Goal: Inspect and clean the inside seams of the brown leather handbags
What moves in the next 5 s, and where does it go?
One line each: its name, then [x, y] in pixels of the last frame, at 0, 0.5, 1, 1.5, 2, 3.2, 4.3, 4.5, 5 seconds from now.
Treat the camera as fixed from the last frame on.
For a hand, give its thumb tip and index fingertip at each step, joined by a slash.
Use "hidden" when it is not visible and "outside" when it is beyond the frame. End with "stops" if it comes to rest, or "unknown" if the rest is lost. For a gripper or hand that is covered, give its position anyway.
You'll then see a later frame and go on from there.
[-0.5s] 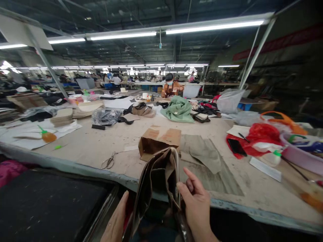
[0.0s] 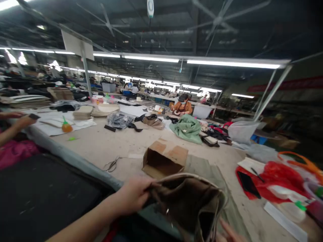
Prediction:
brown leather handbag: [187, 208] [185, 202] [186, 204] [185, 204] [184, 203] [189, 202] [187, 203] [187, 203] [186, 198]
left hand: [148, 195]/[158, 195] [155, 183]/[164, 169] [162, 175]/[164, 173] [166, 175]/[168, 172] [167, 173]/[168, 175] [170, 170]/[166, 174] [179, 176]/[177, 164] [185, 170]/[179, 169] [183, 167]/[178, 167]

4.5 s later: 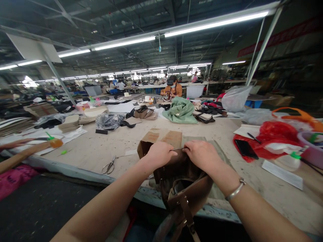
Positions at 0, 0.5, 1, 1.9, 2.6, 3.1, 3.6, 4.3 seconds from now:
brown leather handbag: [183, 185] [181, 181] [167, 188] [168, 186] [165, 187] [165, 183] [166, 184] [165, 179]
left hand: [176, 154]/[171, 155] [175, 151]/[171, 153] [154, 165]/[149, 168] [164, 159]/[160, 159] [167, 157]/[169, 153] [165, 150]/[162, 155] [167, 152]/[163, 157] [171, 149]/[168, 152]
right hand: [185, 149]/[188, 151] [195, 153]/[194, 146] [173, 151]/[172, 152] [173, 150]/[174, 152] [172, 149]/[173, 150] [176, 152]/[178, 150] [178, 148]/[180, 151] [194, 160]/[199, 144]

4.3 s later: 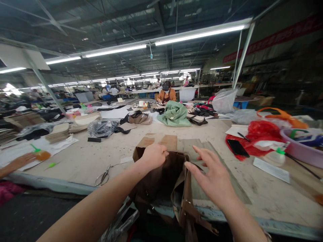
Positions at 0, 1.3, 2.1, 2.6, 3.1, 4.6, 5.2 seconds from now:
brown leather handbag: [163, 185] [166, 187] [175, 194] [172, 193] [169, 187] [167, 184] [170, 183]
left hand: [167, 153]/[164, 157] [138, 171]/[136, 178] [154, 168]/[155, 156] [179, 172]/[173, 169] [172, 159]/[168, 160] [170, 161]/[168, 163] [172, 155]/[169, 157]
right hand: [189, 163]/[194, 147] [193, 175]/[183, 174] [187, 173]/[183, 171] [188, 173]/[184, 171] [182, 165]/[175, 160] [180, 162]/[175, 156] [180, 158]/[177, 159]

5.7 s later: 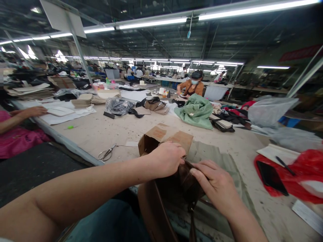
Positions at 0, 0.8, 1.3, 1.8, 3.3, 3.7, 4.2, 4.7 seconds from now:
brown leather handbag: [171, 195] [173, 201] [175, 204] [173, 202] [175, 205] [175, 204] [174, 203] [166, 202]
left hand: [185, 161]/[179, 162] [168, 171]/[173, 161] [172, 169]/[170, 160] [162, 171]/[161, 175] [189, 171]/[183, 168] [190, 167]/[182, 166] [180, 185]/[189, 151] [145, 162]/[164, 139]
right hand: [192, 172]/[187, 167] [204, 184]/[203, 188] [203, 183]/[204, 188] [203, 180]/[204, 186] [201, 179]/[201, 189] [199, 184]/[200, 186] [195, 174]/[200, 184] [193, 185]/[203, 200]

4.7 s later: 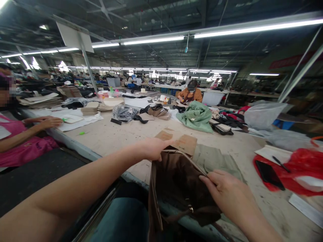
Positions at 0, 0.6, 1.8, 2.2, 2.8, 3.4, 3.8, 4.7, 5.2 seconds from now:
brown leather handbag: [182, 192] [184, 194] [181, 187] [182, 187] [181, 189] [181, 190] [183, 188] [189, 198] [192, 197]
left hand: [161, 160]/[175, 141] [189, 162]/[194, 157] [178, 153]/[180, 150] [179, 153]/[181, 153] [178, 150]/[179, 153] [179, 150]/[181, 153] [180, 162]/[185, 143] [187, 160]/[185, 157] [187, 156]/[184, 158]
right hand: [203, 176]/[211, 188] [202, 178]/[211, 186] [195, 164]/[204, 175] [195, 163]/[203, 174] [193, 163]/[192, 159] [191, 160]/[196, 167] [185, 154]/[190, 164] [196, 162]/[201, 174] [196, 162]/[202, 173]

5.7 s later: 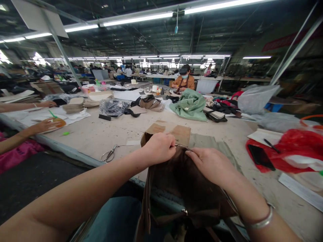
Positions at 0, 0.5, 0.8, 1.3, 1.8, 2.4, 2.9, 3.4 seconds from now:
brown leather handbag: [184, 192] [180, 189] [173, 188] [171, 188] [174, 190] [175, 188] [167, 183] [172, 183]
left hand: [173, 147]/[172, 149] [174, 145]/[172, 147] [172, 154]/[172, 137] [173, 151]/[169, 149] [172, 149]/[165, 151] [171, 147]/[166, 150] [165, 147]/[165, 148] [168, 145]/[166, 148]
right hand: [188, 151]/[192, 160] [181, 146]/[184, 149] [184, 147]/[187, 152] [185, 147]/[188, 152] [184, 147]/[188, 153] [178, 149]/[179, 145] [182, 145]/[186, 150] [184, 146]/[186, 151]

